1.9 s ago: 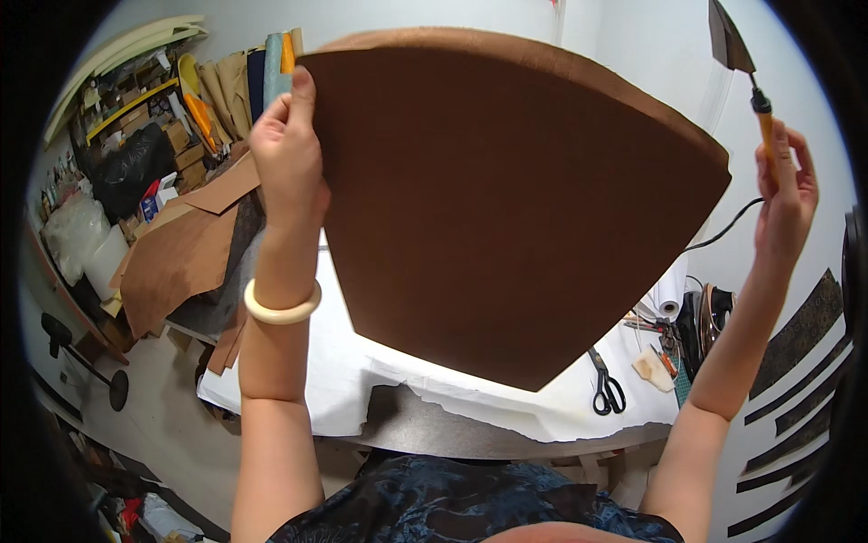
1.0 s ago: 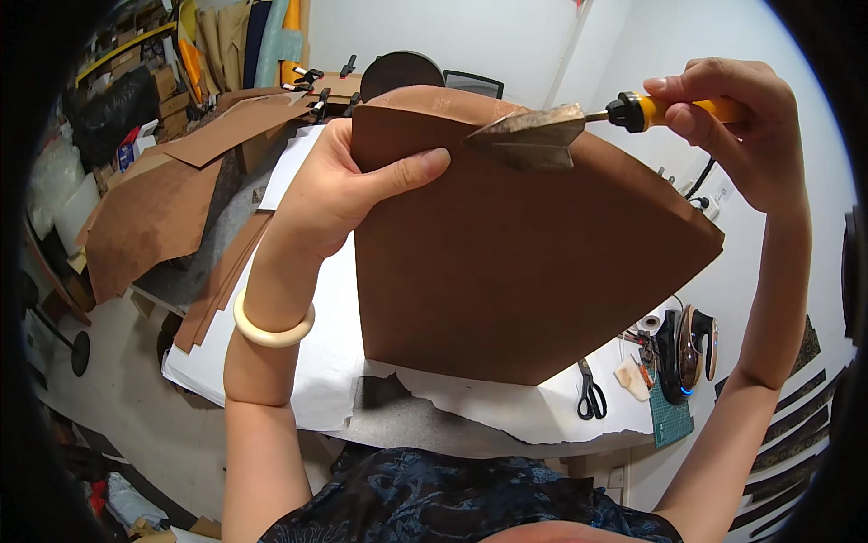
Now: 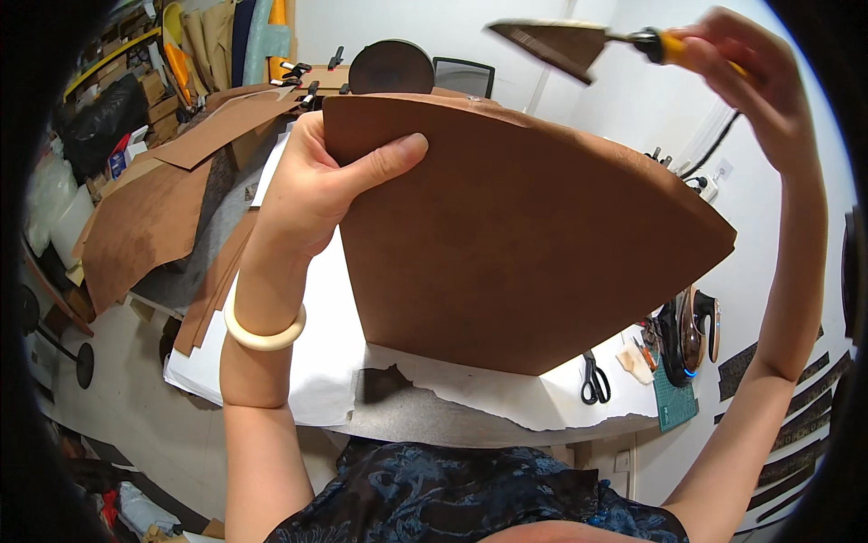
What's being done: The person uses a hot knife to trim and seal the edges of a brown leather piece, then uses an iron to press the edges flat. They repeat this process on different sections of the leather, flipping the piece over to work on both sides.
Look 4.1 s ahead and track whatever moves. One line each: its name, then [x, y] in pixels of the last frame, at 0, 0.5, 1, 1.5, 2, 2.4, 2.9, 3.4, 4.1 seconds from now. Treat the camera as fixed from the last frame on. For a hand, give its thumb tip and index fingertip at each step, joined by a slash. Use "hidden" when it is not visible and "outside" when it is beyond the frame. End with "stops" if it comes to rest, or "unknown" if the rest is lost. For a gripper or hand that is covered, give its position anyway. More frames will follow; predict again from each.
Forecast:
brown leather panel with beige backing: [505, 233] [501, 238] [503, 233] [512, 237] [511, 239] [508, 231] [451, 243] [455, 256] [397, 267]
yellow-handled hot knife: [650, 45] [659, 128] [638, 103] [706, 160] [692, 146] [731, 104] [605, 163] [577, 242] [550, 325]
left hand: [417, 146]/[422, 127] [408, 154]/[414, 129] [405, 146]/[410, 123] [397, 145]/[402, 118] [396, 150]/[399, 127] [388, 86]/[391, 78] [417, 66]/[409, 61] [472, 329]/[491, 311] [412, 337]/[406, 313]
right hand: [691, 64]/[683, 52] [697, 134]/[689, 113] [692, 112]/[677, 97] [738, 176]/[727, 146] [728, 156]/[714, 133] [732, 139]/[700, 142] [572, 232]/[581, 202] [526, 261]/[548, 257] [560, 336]/[547, 339]

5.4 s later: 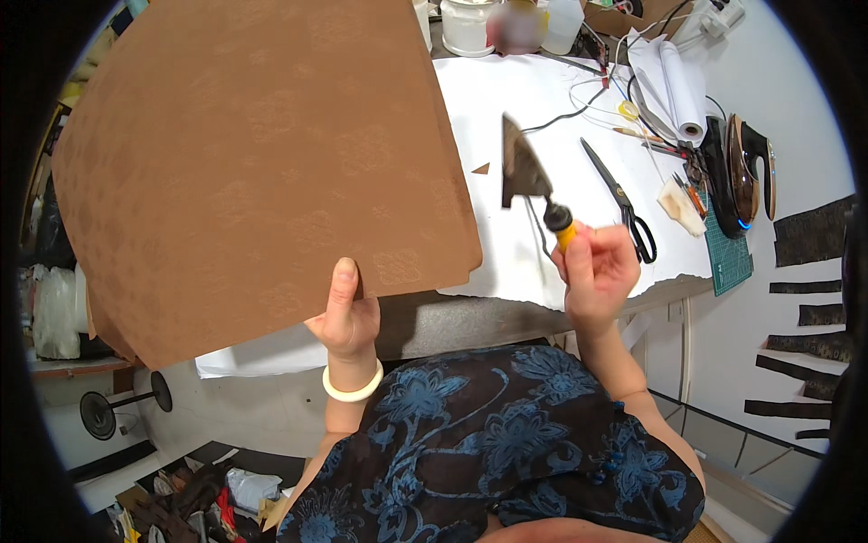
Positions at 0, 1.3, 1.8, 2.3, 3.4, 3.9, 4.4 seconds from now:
brown leather panel with beige backing: [264, 163] [244, 186] [232, 188] [244, 191] [265, 185] [272, 163] [294, 148]
yellow-handled hot knife: [557, 217] [519, 258] [528, 273] [534, 273] [531, 264] [533, 251] [547, 212]
left hand: [344, 276]/[306, 229] [310, 271]/[278, 229] [297, 271]/[270, 231] [295, 273]/[274, 226] [309, 268]/[279, 217] [329, 263]/[290, 213] [366, 275]/[327, 219]
right hand: [564, 237]/[570, 238] [531, 281]/[540, 281] [539, 289]/[542, 283] [545, 289]/[548, 288] [544, 283]/[547, 284] [545, 269]/[552, 271] [560, 235]/[567, 242]

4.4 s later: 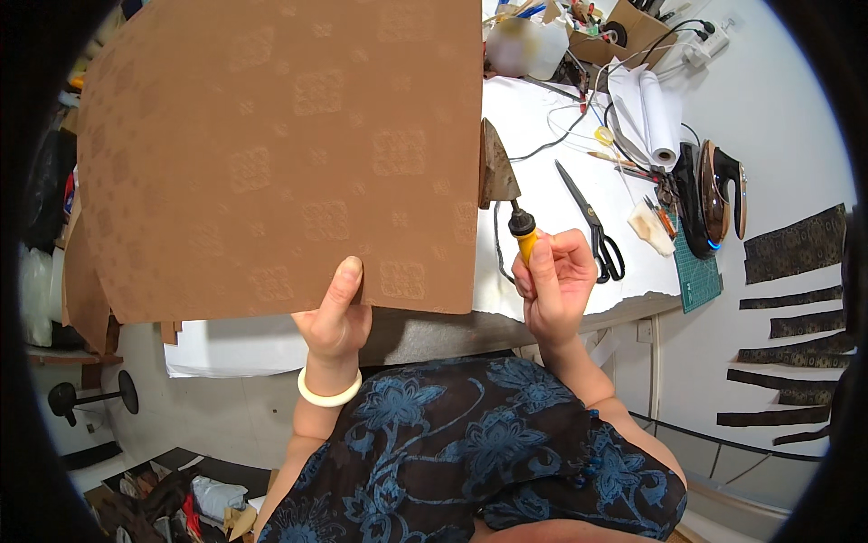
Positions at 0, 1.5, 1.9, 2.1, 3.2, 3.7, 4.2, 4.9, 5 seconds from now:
brown leather panel with beige backing: [285, 149] [307, 110] [307, 112] [308, 113] [309, 251] [362, 234] [359, 223] [361, 231] [360, 232]
yellow-handled hot knife: [521, 223] [580, 103] [601, 76] [599, 71] [496, 168] [536, 163] [620, 157] [576, 225] [563, 238]
left hand: [346, 275]/[312, 219] [383, 290]/[357, 234] [387, 297]/[361, 238] [387, 297]/[360, 238] [369, 212]/[401, 177] [217, 305]/[220, 287] [454, 183]/[449, 175] [481, 254]/[472, 244] [481, 252]/[471, 245]
right hand: [532, 244]/[539, 252] [600, 127]/[593, 144] [618, 96]/[612, 112] [614, 90]/[612, 106] [445, 232]/[480, 210] [543, 172]/[536, 187] [633, 168]/[618, 171] [587, 227]/[597, 219] [575, 239]/[587, 232]

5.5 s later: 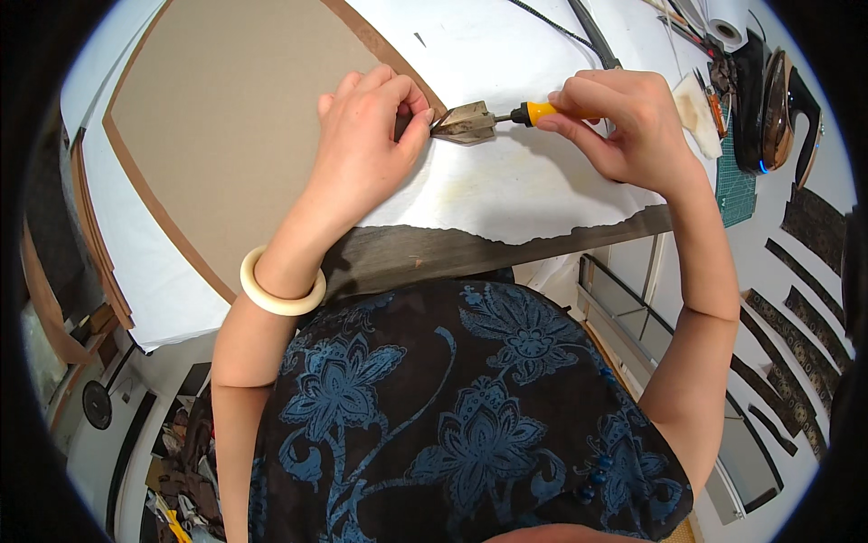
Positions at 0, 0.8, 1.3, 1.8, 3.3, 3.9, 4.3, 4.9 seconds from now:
yellow-handled hot knife: [523, 115] [506, 95] [519, 90] [499, 83] [531, 121] [530, 122] [531, 116] [511, 101]
left hand: [423, 115]/[414, 121] [395, 156]/[368, 155] [387, 149]/[367, 158] [385, 149]/[367, 157] [406, 158]/[424, 104] [412, 163]/[428, 109] [403, 159]/[423, 112] [395, 155]/[417, 100]
right hand: [542, 122]/[572, 115] [527, 98]/[548, 92] [531, 84]/[559, 76] [519, 73]/[541, 65] [552, 126]/[569, 122] [543, 129]/[568, 127] [548, 121]/[572, 115] [532, 104]/[553, 98]

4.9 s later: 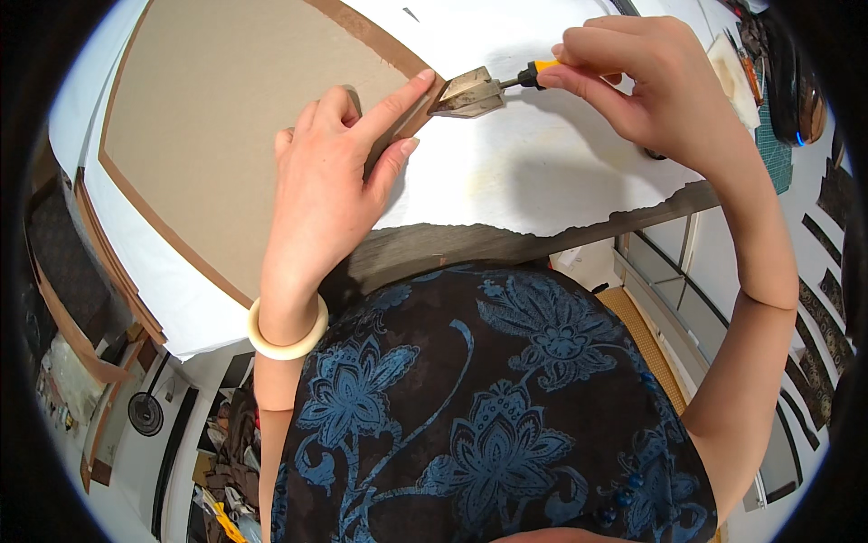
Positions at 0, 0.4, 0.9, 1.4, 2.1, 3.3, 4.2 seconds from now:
yellow-handled hot knife: [529, 75] [544, 32] [524, 70] [563, 108] [549, 130] [518, 138] [556, 54]
left hand: [405, 146]/[420, 83] [405, 153]/[366, 70] [403, 150]/[365, 69] [405, 152]/[411, 84] [413, 149]/[422, 76] [406, 151]/[384, 72] [405, 152]/[378, 149]
right hand: [554, 76]/[578, 68] [567, 43]/[592, 45] [549, 71]/[576, 66] [592, 104]/[576, 133] [564, 150]/[582, 156] [533, 174]/[543, 164] [594, 72]/[608, 43]

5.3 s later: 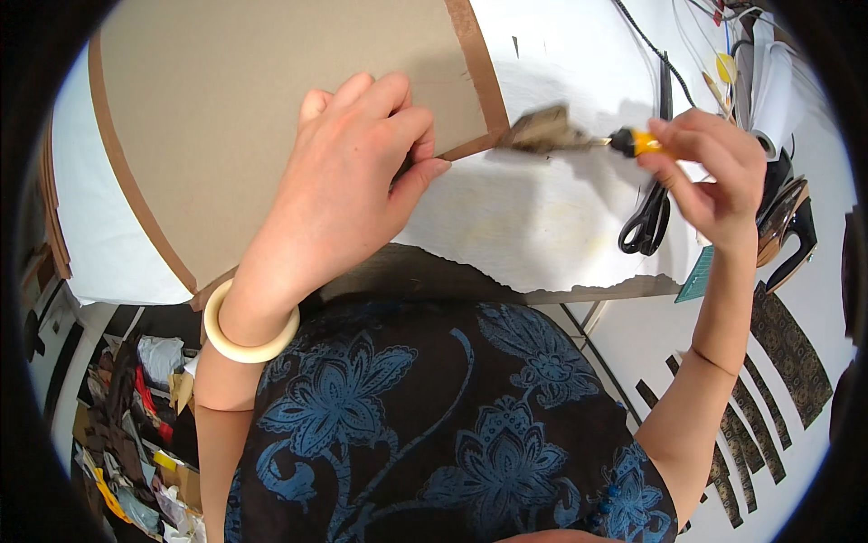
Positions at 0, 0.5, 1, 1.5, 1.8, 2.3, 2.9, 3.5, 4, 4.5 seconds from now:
brown leather panel with beige backing: [282, 109] [271, 92] [271, 8] [271, 8] [271, 8] [270, 43] [283, 60] [284, 71] [283, 83] [296, 50]
yellow-handled hot knife: [624, 143] [567, 138] hidden hidden hidden hidden hidden hidden hidden hidden
black and bronze clothes iron: [785, 228] [785, 228] [785, 228] [785, 228] [785, 228] [821, 224] [556, 166] [521, 169] [478, 176] [528, 108]
left hand: [427, 161]/[406, 160] [426, 157]/[402, 161] [410, 191]/[373, 167] [391, 184]/[366, 174] [380, 191]/[357, 181] [372, 183]/[354, 173] [379, 169]/[358, 168] [343, 186]/[315, 187] [307, 219]/[291, 192] [295, 226]/[281, 149]
right hand: [636, 157]/[651, 130] [588, 150]/[606, 141] unknown

